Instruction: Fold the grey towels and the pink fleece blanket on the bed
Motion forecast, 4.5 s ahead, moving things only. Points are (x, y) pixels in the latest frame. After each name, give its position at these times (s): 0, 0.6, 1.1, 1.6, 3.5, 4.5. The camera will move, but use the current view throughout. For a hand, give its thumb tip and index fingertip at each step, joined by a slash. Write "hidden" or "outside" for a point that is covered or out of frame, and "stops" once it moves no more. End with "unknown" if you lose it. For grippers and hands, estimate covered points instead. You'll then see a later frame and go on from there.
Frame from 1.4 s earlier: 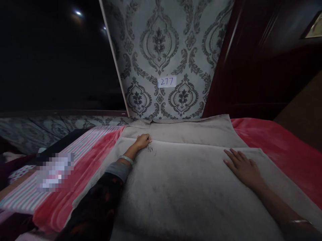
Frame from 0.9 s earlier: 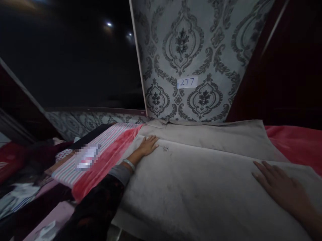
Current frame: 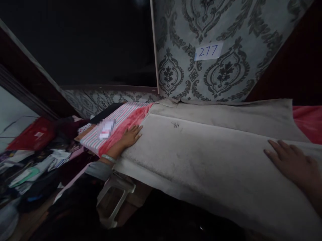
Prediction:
grey towel with a pale underside: (214, 166) (214, 166) (214, 166) (203, 161) hidden (235, 163)
left hand: (140, 135)/(142, 128) (129, 143)/(128, 138) (125, 149)/(121, 154) (126, 147)/(123, 150) unknown
right hand: (270, 150)/(269, 141) (213, 148)/(210, 139) (193, 152)/(190, 141) (176, 132)/(173, 126) (164, 129)/(167, 120) (224, 146)/(215, 144)

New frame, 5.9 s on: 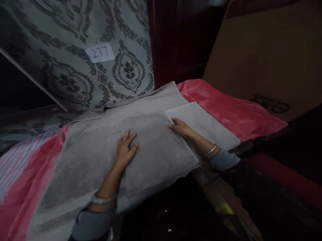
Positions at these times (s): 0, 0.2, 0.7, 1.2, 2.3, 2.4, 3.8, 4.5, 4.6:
grey towel with a pale underside: (174, 143) (175, 143) (174, 142) (177, 141) (177, 141) (177, 142) (145, 145) (147, 147) (147, 147)
left hand: (137, 143)/(136, 134) (138, 143)/(137, 133) (138, 143)/(136, 134) (149, 150)/(148, 136) (136, 136)/(133, 127) (130, 137)/(127, 129) (93, 148)/(87, 143) (158, 177)/(153, 156) (159, 177)/(154, 156)

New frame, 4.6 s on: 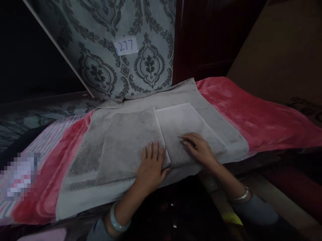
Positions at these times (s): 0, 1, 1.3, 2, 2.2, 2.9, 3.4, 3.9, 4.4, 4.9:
grey towel with a pale underside: (159, 138) (159, 138) (143, 142) (143, 140) (142, 137) (146, 140) (143, 141) (139, 143) stops
left hand: (168, 168)/(165, 148) (166, 167)/(170, 153) (135, 141)/(137, 132) (134, 121)/(135, 115) (132, 122)/(135, 114) (132, 126)/(134, 117) (136, 131)/(138, 124) (147, 162)/(145, 146) (145, 164)/(146, 147) (146, 168)/(146, 148)
right hand: (186, 142)/(180, 138) (211, 137)/(209, 135) (155, 139)/(149, 133) (153, 167)/(141, 159) (147, 168)/(140, 160) (174, 162)/(164, 156) (175, 152)/(168, 141) (156, 147)/(151, 136) (150, 113)/(147, 109) (148, 112)/(149, 112)

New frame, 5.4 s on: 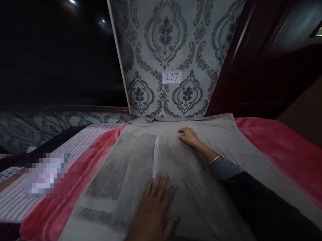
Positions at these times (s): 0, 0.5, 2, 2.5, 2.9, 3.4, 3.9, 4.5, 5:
left hand: (172, 221)/(177, 188) (173, 222)/(178, 188) (133, 190)/(123, 201) (133, 189)/(127, 197) (132, 188)/(123, 198) (130, 182)/(127, 181) (175, 206)/(174, 180) (169, 216)/(166, 190) (178, 216)/(179, 192)
right hand: (178, 137)/(176, 134) (164, 141)/(165, 140) (210, 210)/(207, 186) (206, 207)/(202, 185) (206, 209)/(203, 186) (205, 210)/(202, 184) (186, 220)/(182, 190) (205, 234)/(189, 207) (201, 219)/(190, 207)

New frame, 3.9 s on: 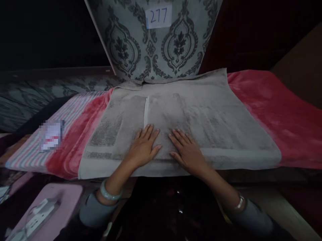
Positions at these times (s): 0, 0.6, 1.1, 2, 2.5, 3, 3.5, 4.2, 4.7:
left hand: (161, 144)/(160, 129) (156, 150)/(154, 136) (162, 148)/(163, 134) (164, 159)/(164, 139) (160, 154)/(163, 140) (160, 154)/(163, 140) (162, 151)/(164, 139) (157, 156)/(160, 145) (165, 158)/(163, 142)
right hand: (168, 150)/(166, 133) (182, 157)/(171, 143) (178, 146)/(171, 141) (150, 104)/(147, 99) (145, 124)/(139, 114) (145, 104)/(142, 99) (175, 112)/(173, 104) (196, 155)/(184, 136) (185, 149)/(171, 143)

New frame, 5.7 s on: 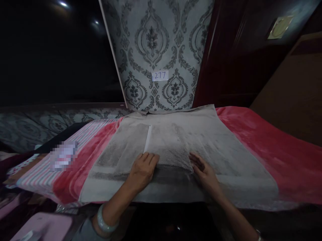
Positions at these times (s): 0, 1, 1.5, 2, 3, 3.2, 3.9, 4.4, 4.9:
grey towel with a pale underside: (157, 149) (160, 127) (173, 141) (169, 152) (168, 145) (170, 145) (172, 145) (172, 146) (172, 148)
left hand: (152, 161)/(159, 159) (139, 85)/(138, 86) (141, 134)/(140, 135) (155, 158)/(152, 160) (155, 160)/(155, 162) (148, 158)/(149, 159) (159, 163)/(158, 160) (155, 163)/(155, 158) (139, 162)/(138, 160)
right hand: (190, 164)/(189, 155) (206, 138)/(195, 135) unknown

